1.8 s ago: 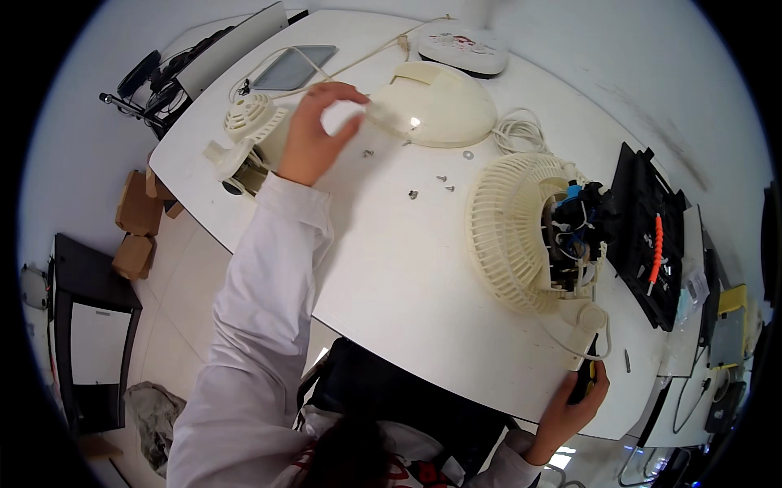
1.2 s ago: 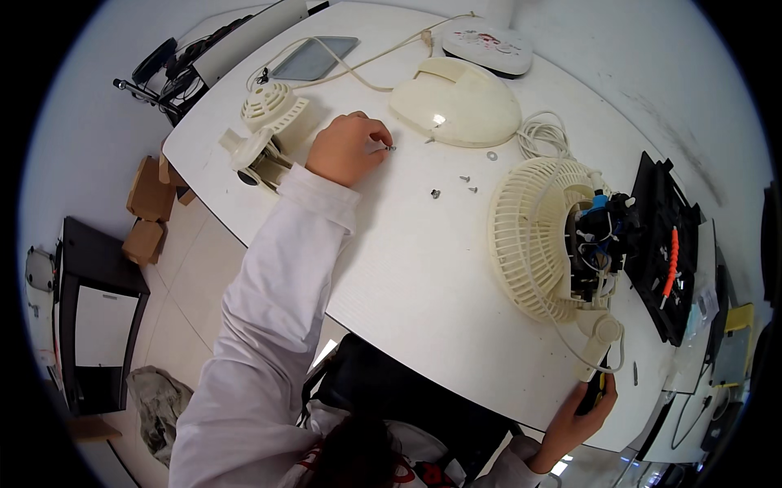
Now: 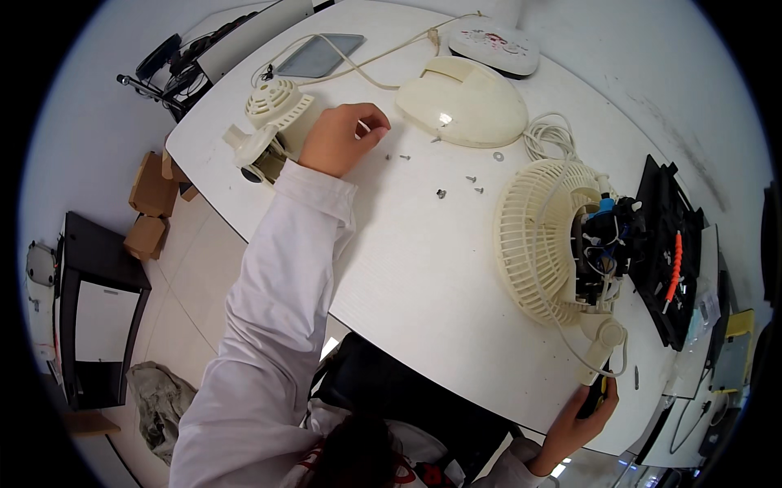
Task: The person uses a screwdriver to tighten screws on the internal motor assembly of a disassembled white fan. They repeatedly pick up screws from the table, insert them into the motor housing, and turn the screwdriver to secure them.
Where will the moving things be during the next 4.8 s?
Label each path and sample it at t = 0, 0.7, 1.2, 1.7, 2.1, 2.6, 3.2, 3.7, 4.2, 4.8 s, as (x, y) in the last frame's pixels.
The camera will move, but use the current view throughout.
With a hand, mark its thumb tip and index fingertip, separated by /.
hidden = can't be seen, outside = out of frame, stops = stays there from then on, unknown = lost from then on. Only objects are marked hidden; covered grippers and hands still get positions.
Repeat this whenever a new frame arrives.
black and yellow screwdriver: (607, 366) (615, 354) (611, 358) (609, 350) (610, 348) (615, 349) (551, 366) (530, 352) stops
small metal screw: (442, 192) (442, 192) (438, 196) (428, 199) (429, 198) (437, 188) (466, 232) (471, 248) stops
left hand: (379, 132)/(382, 127) (429, 200)/(437, 186) (423, 201)/(434, 191) (411, 199)/(422, 187) (412, 198)/(423, 189) (426, 187)/(433, 181) (456, 239)/(457, 222) (461, 254)/(463, 238) (463, 257)/(468, 245) (465, 255)/(472, 245)
right hand: (587, 390)/(611, 376) (600, 393)/(618, 378) (597, 395)/(613, 381) (592, 391)/(610, 375) (591, 389)/(612, 374) (594, 393)/(616, 381) (552, 423)/(582, 407) (539, 408)/(563, 389) (543, 407)/(566, 385) (546, 405)/(569, 382)

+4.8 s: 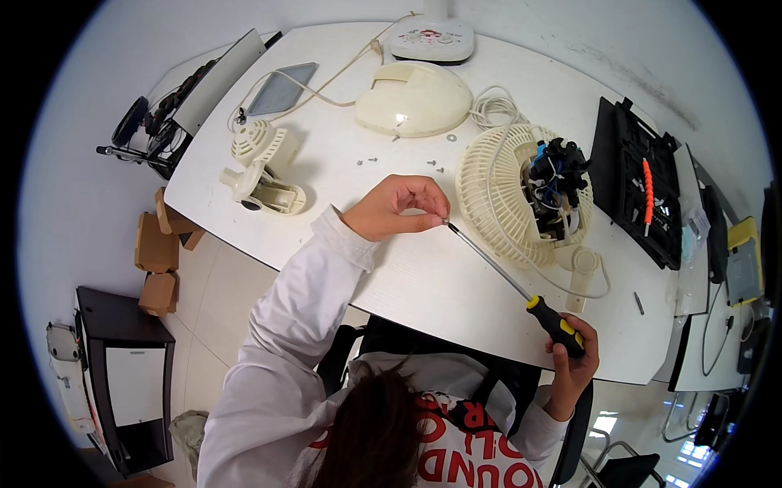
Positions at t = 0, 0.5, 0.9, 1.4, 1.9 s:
black and yellow screwdriver: (525, 296) (524, 295) (525, 296) (531, 298) (538, 313)
small metal screw: (445, 221) (442, 221) (444, 222) (454, 221) (458, 230)
left hand: (439, 226)/(442, 216) (437, 232)/(442, 219) (440, 233)/(447, 219) (445, 231)/(447, 218) (450, 238)/(453, 229)
right hand: (551, 343)/(568, 319) (551, 343)/(567, 319) (553, 345)/(569, 321) (555, 350)/(572, 329) (556, 365)/(593, 353)

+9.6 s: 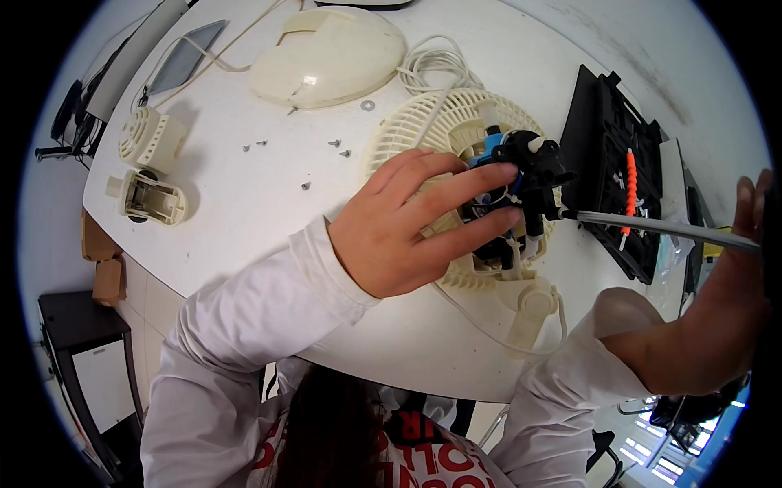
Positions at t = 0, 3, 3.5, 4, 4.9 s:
black and yellow screwdriver: (703, 233) hidden (689, 229) (719, 251) (719, 239)
small metal screw: (305, 185) (305, 185) (305, 185) (309, 184) (353, 127)
left hand: (428, 224)/(502, 211) (437, 223)/(508, 206) (305, 193)/(302, 168) (297, 190)/(297, 181) (345, 142)/(344, 130)

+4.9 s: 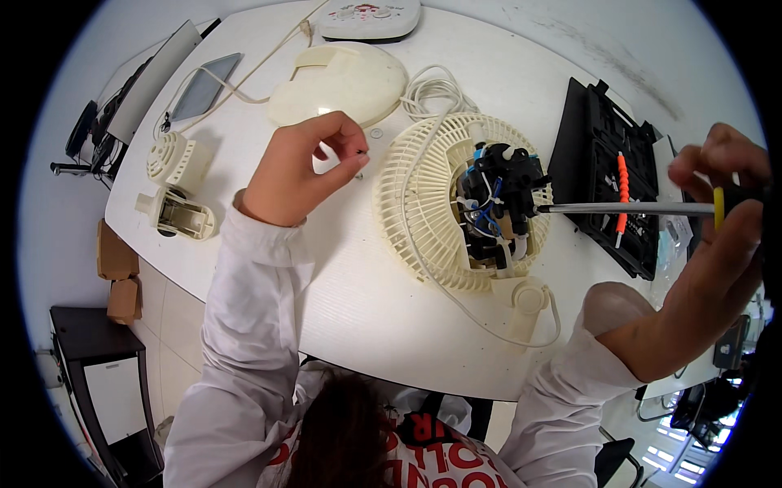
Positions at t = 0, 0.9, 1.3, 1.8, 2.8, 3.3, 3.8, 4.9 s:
black and yellow screwdriver: (690, 210) (638, 226) (620, 223) (615, 224) (609, 225) (676, 172) (698, 186) (688, 175)
small metal screw: (363, 152) (415, 189) (412, 185) (410, 180) (400, 171) (488, 117) (560, 181) (547, 180)
left hand: (357, 165)/(355, 155) (414, 206)/(412, 181) (410, 206)/(416, 174) (410, 193)/(415, 173) (402, 182)/(408, 169) (397, 166)/(413, 124) (434, 223)/(442, 166) (433, 221)/(440, 165)
right hand: (744, 183)/(709, 131) (699, 245)/(681, 176) (682, 248)/(662, 182) (671, 267)/(660, 187) (630, 279)/(645, 163) (729, 220)/(736, 148) unknown

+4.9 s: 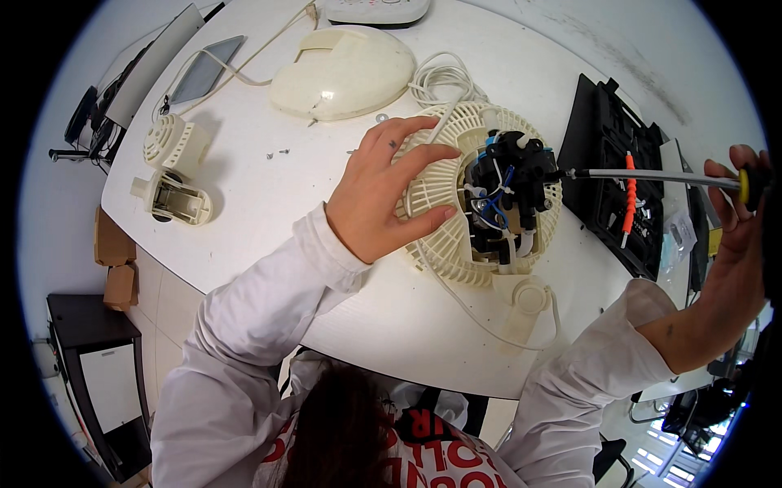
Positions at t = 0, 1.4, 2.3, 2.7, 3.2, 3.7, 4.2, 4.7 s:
black and yellow screwdriver: (703, 181) (690, 161) (689, 161) (688, 161) (691, 175) (693, 189) (688, 165) (686, 168)

